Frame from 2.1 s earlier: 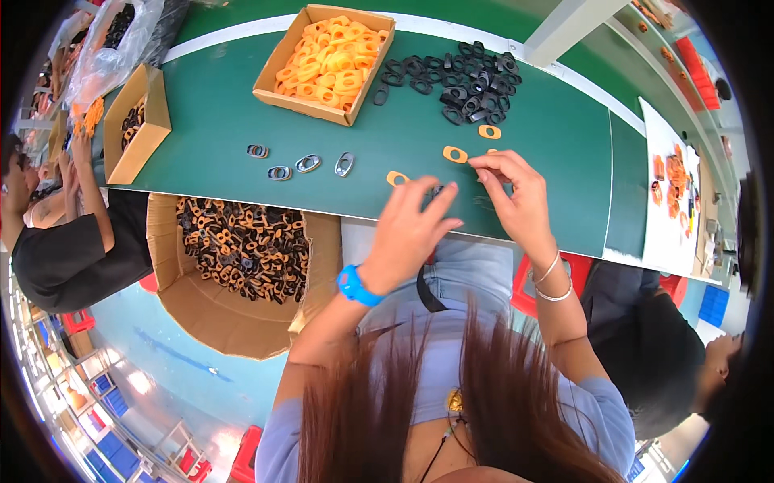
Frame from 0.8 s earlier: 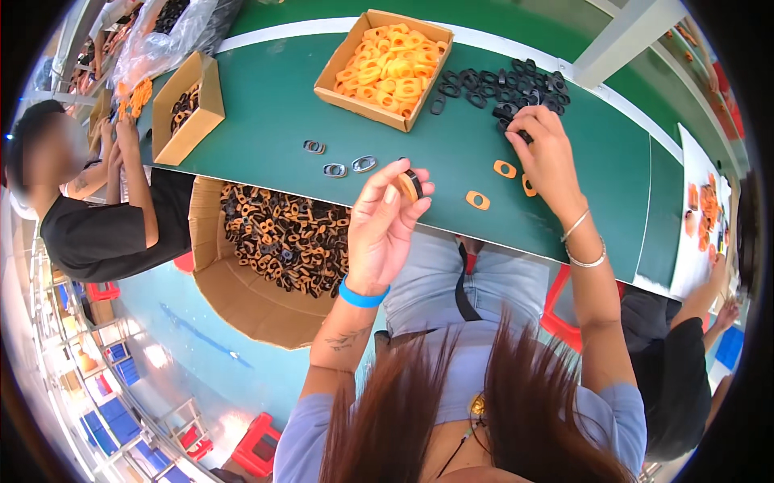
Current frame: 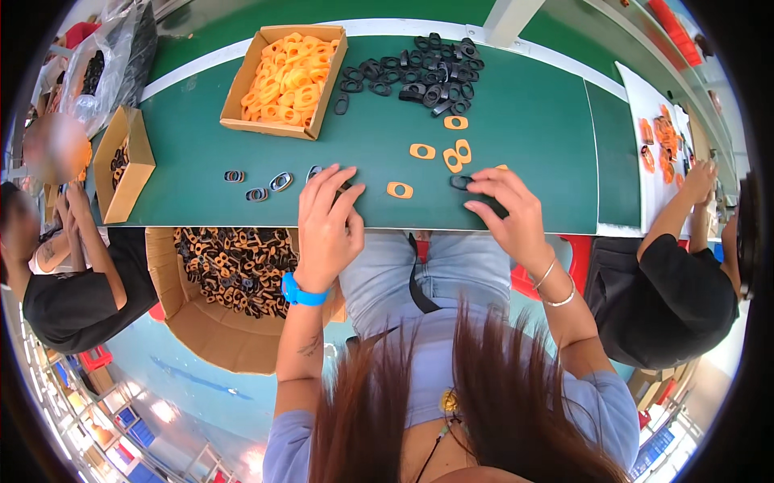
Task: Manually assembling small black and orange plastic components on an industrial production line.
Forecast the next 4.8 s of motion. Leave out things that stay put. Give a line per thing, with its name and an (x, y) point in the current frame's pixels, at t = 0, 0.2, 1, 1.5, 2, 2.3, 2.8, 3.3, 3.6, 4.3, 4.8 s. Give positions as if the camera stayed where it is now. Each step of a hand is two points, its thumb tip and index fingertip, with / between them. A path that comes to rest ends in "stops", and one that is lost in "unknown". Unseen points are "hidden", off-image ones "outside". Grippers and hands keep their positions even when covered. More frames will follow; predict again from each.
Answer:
black oval plastic shell: (461, 182) (449, 188) (404, 163) (378, 168) hidden hidden hidden (454, 186) (418, 195) (416, 194) (357, 179)
orange oval plastic plate: (400, 190) (400, 190) (398, 187) (389, 194) (407, 190) (408, 191) (409, 191) (421, 191) (411, 195) hidden hidden
left hand: (351, 205)/(358, 186) (377, 205)/(379, 183) (396, 200)/(400, 179) (373, 203)/(378, 190) (388, 198)/(392, 187) (388, 197)/(392, 184) (385, 195)/(392, 184) (404, 203)/(402, 184) (404, 210)/(401, 196) (409, 208)/(406, 189) (358, 195)/(346, 175)
right hand: (470, 203)/(472, 191) (463, 199)/(464, 183) (449, 191)/(444, 178) (394, 180)/(384, 166) (426, 198)/(427, 187) (418, 198)/(423, 181) (433, 203)/(430, 193) (455, 199)/(454, 189) (433, 202)/(431, 194) (433, 203)/(429, 196) (452, 127)/(444, 111)

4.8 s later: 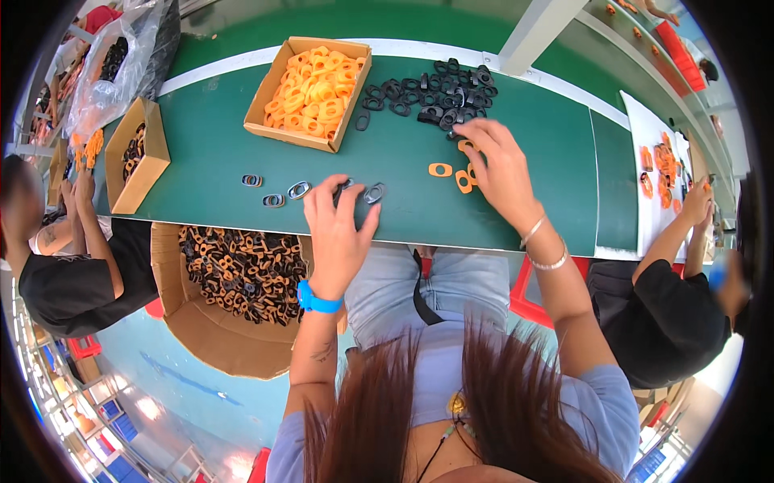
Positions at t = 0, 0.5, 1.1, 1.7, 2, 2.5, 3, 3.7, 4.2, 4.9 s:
orange oval plastic plate: (440, 170) (441, 170) (429, 199) (429, 201) (427, 203) hidden hidden (425, 209) (440, 225) hidden
black oval plastic shell: (457, 133) (449, 222) (457, 223) (459, 212) (438, 201) (426, 202) (426, 203) (427, 211) (444, 230) (402, 202)
left hand: (373, 209)/(364, 189) (433, 183)/(436, 162) (423, 208)/(424, 192) (423, 204)/(423, 188) (414, 220)/(410, 196) (415, 217)/(407, 197) (416, 220)/(411, 204) (425, 214)/(421, 198) (429, 235)/(431, 222) (391, 202)/(382, 191)
right hand: (466, 150)/(460, 135) (457, 218)/(453, 208) (457, 233)/(454, 223) (464, 224)/(457, 208) (446, 210)/(440, 195) (435, 214)/(428, 198) (437, 211)/(431, 199) (438, 218)/(436, 208) (451, 229)/(448, 217) (431, 124)/(432, 113)

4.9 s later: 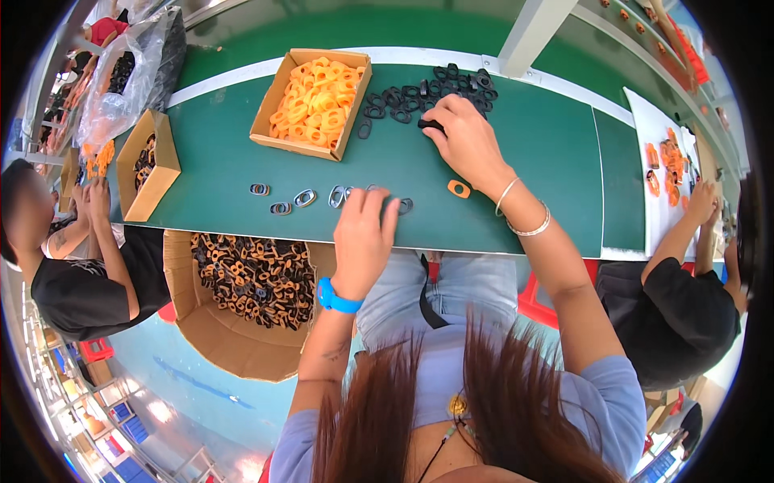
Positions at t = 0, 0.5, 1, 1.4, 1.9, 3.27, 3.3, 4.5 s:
orange oval plastic plate: (458, 188) (458, 188) (442, 218) (444, 207) (433, 206) hidden hidden (433, 230)
black oval plastic shell: (429, 124) (476, 217) (478, 220) (477, 210) (445, 207) (449, 224) (450, 222) (440, 230)
left hand: (393, 206)/(384, 196) (436, 198)/(436, 176) (432, 221)/(438, 212) (436, 218)/(440, 205) (434, 217)/(433, 196) (441, 227)/(442, 213) (442, 228)/(444, 214) (436, 232)/(437, 221)
right hand: (430, 127)/(430, 117) (483, 217)/(484, 204) (480, 230)/(478, 214) (476, 220)/(474, 204) (450, 214)/(446, 201) (458, 229)/(458, 217) (458, 228)/(459, 216) (448, 232)/(449, 221)

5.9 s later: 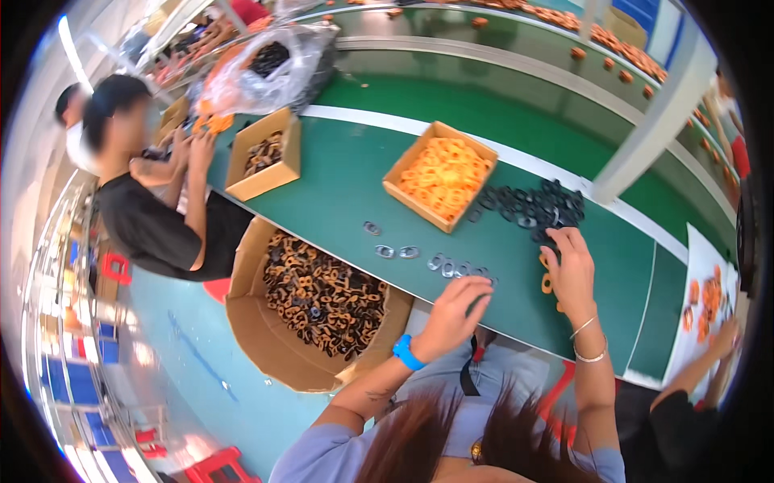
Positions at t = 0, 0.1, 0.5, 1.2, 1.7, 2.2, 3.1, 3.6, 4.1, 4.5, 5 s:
black oval plastic shell: hidden hidden hidden (514, 305) (508, 301) (510, 300) (510, 296) (508, 294) stops
black oval plastic shell: (550, 238) (544, 231) (531, 256) (553, 259) (571, 252) (553, 295) (513, 335) hidden hidden hidden hidden
left hand: (484, 296)/(486, 286) (485, 300)/(486, 290) (487, 301)/(490, 290) (509, 319)/(518, 306) (505, 314)/(510, 304) (507, 313)/(513, 303) (507, 306)/(509, 298) (506, 306)/(509, 297) stops
right hand: (545, 250)/(548, 238) (543, 239)/(546, 227) (535, 262)/(538, 252) (551, 260)/(551, 252) (565, 253)/(565, 248) (556, 281)/(556, 265) (531, 311)/(532, 306) (478, 347)/(479, 333) (485, 368)/(478, 355) (510, 337)/(510, 310) (541, 319)/(543, 294)

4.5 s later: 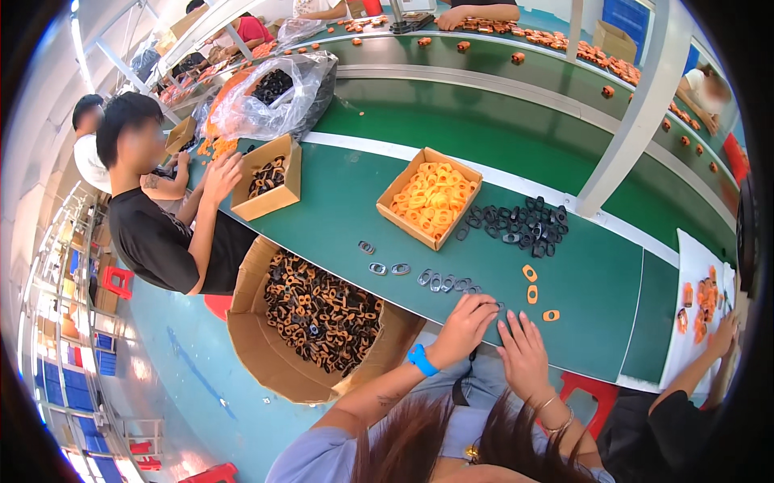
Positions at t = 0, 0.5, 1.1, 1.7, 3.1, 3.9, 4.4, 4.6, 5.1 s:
black oval plastic shell: (496, 305) (496, 305) (499, 313) (495, 313) (505, 327) (501, 328) (504, 331) (504, 326) (527, 320)
orange oval plastic plate: (550, 315) (551, 314) (552, 312) (547, 318) (501, 323) (499, 325) (501, 333) (501, 336) (504, 326)
left hand: (491, 316)/(494, 308) (492, 317)/(494, 308) (496, 323)/(500, 316) (488, 321)/(490, 305) (486, 336)/(490, 322) (492, 335)/(495, 321) (495, 341)/(496, 324) (499, 351)/(501, 315) (495, 334)/(497, 322)
right hand: (501, 351)/(500, 325) (531, 333)/(532, 309) (561, 309)/(561, 306) (550, 318)/(549, 313) (511, 336)/(511, 328) (510, 338)/(508, 333) (508, 340)/(512, 334) (512, 335)/(512, 324) (529, 330)/(531, 319)

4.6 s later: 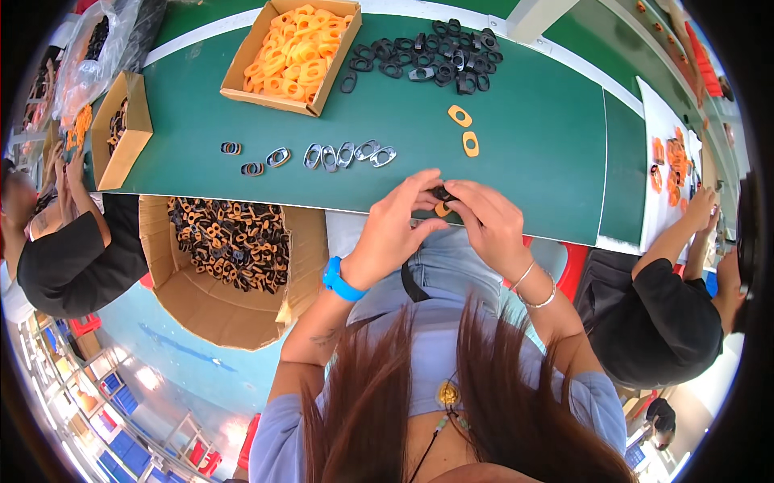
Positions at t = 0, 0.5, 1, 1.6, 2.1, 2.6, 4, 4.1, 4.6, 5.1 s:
black oval plastic shell: (443, 193) (472, 180) (438, 195) (438, 193) (366, 183) (349, 182) stops
orange oval plastic plate: (443, 209) (442, 194) (434, 194) hidden hidden hidden hidden hidden hidden hidden
orange oval plastic plate: (460, 115) (460, 115) (460, 115) (460, 115) (459, 115) (425, 170) (427, 181) (424, 181) hidden hidden
left hand: (445, 226)/(435, 180) (434, 205)/(432, 189) (428, 209)/(424, 194) (429, 206)/(426, 189) (365, 200)/(354, 180) (409, 200)/(406, 174) (421, 202)/(416, 184) (420, 199)/(415, 183) (419, 201)/(412, 184) (430, 191)/(423, 173)
right hand: (456, 202)/(453, 189) (478, 193)/(477, 178) (447, 206)/(447, 193) (446, 205)/(445, 189) (467, 130)/(471, 112) (436, 128)/(435, 113) (440, 189)/(437, 174) (438, 189)/(435, 174) (436, 191)/(430, 181) (443, 192)/(441, 184)

